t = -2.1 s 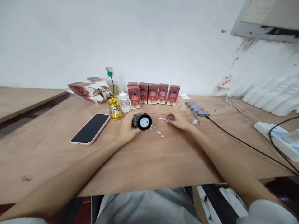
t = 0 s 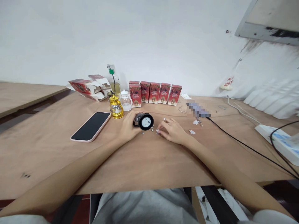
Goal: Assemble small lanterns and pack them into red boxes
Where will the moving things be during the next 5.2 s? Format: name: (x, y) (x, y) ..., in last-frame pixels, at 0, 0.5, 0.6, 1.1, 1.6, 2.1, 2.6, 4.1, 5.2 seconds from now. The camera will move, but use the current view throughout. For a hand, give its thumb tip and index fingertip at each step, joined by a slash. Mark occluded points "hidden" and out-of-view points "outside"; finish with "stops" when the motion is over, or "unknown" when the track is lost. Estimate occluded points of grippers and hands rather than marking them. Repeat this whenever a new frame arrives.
right hand: (159, 131)/(158, 130) (159, 130)/(158, 130) (158, 131)/(157, 129) (156, 130)/(158, 130) (157, 128)/(159, 130) (156, 129)/(162, 130) (162, 127)/(166, 127) (160, 131)/(164, 130) (163, 124)/(161, 123)

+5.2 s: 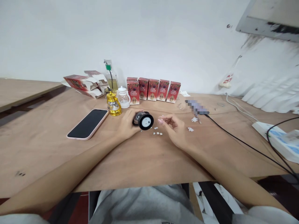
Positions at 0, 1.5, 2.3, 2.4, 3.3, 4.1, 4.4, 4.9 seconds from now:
small black lantern: (143, 120) (146, 124) (147, 126) (148, 126) (146, 123) (136, 114) (134, 114) (133, 111)
left hand: (146, 125)/(144, 112) (149, 131)/(146, 115) (150, 132)/(149, 118) (150, 132)/(149, 118) (149, 127)/(146, 114) (136, 108)/(131, 106) (130, 104)/(131, 107) (127, 103)/(133, 109)
right hand: (161, 121)/(159, 120) (155, 132)/(154, 137) (151, 139)/(153, 129) (151, 139)/(153, 130) (175, 111)/(178, 107) (164, 118)/(164, 113) (175, 112)/(178, 108) (176, 114)/(181, 109)

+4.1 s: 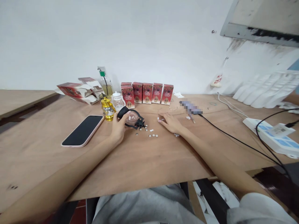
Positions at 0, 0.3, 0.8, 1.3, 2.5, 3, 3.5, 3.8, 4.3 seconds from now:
left hand: (131, 112)/(126, 111) (125, 109)/(126, 112) (122, 108)/(128, 113) (125, 112)/(129, 111) (127, 114)/(131, 113) stops
right hand: (159, 120)/(159, 115) (170, 113)/(172, 110) (171, 115)/(176, 111) (165, 121)/(157, 113) (162, 122)/(163, 121) (163, 122)/(164, 123) (166, 122)/(167, 121) (168, 123)/(167, 121) (169, 121)/(169, 120)

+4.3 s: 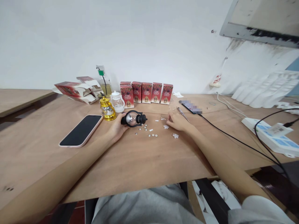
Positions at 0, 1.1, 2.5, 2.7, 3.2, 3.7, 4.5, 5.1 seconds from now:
small black lantern: (133, 118) (133, 119) (136, 120) (136, 121) (138, 127) (138, 128) (138, 127) (145, 120)
left hand: (126, 114)/(131, 112) (126, 114)/(131, 112) (129, 112)/(135, 116) (128, 113)/(135, 117) (131, 117)/(131, 122) (133, 117)/(132, 123) (129, 117)/(131, 123) (142, 121)/(136, 120)
right hand: (169, 121)/(168, 120) (153, 125)/(158, 124) (147, 129)/(154, 125) (148, 128)/(152, 130) (153, 129)/(154, 135) (152, 130)/(154, 131) (154, 126)/(156, 128) (163, 113)/(167, 117)

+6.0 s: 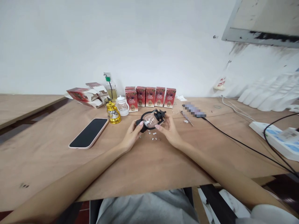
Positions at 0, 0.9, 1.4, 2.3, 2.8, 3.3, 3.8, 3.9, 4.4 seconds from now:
small black lantern: (150, 120) (160, 121) stops
red cardboard lantern box: (83, 96) (82, 93) (89, 95) (115, 107) (138, 123) (132, 129) stops
left hand: (143, 122)/(143, 122) (103, 104)/(98, 103) unknown
right hand: (155, 125)/(161, 114) (157, 125)/(164, 116) (166, 120)/(168, 113) (156, 133)/(151, 121) (153, 138)/(146, 133) (152, 135)/(144, 131) (149, 137)/(147, 130) (148, 137)/(147, 130) (147, 138)/(147, 128)

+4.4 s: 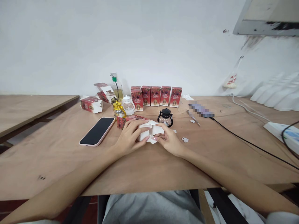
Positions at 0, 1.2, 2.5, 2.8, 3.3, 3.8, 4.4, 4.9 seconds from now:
small black lantern: (165, 119) (165, 119) (165, 119) (165, 119) (165, 119) (165, 119) (165, 121) (145, 108)
red cardboard lantern box: (138, 127) (133, 131) (135, 134) (138, 135) (144, 128) (140, 128) (143, 128) (146, 134)
left hand: (147, 136)/(150, 128) (144, 140)/(146, 131) (153, 153)/(152, 137) (155, 155)/(153, 142) (152, 157)/(146, 122) (145, 133)/(136, 109) (149, 137)/(133, 119) (150, 139)/(138, 119)
right hand: (153, 138)/(153, 127) (162, 135)/(156, 135) (152, 141)/(156, 139) (151, 146)/(153, 128) (153, 151)/(146, 135) (150, 152)/(142, 145) (161, 124)/(163, 106) (141, 102)/(154, 69)

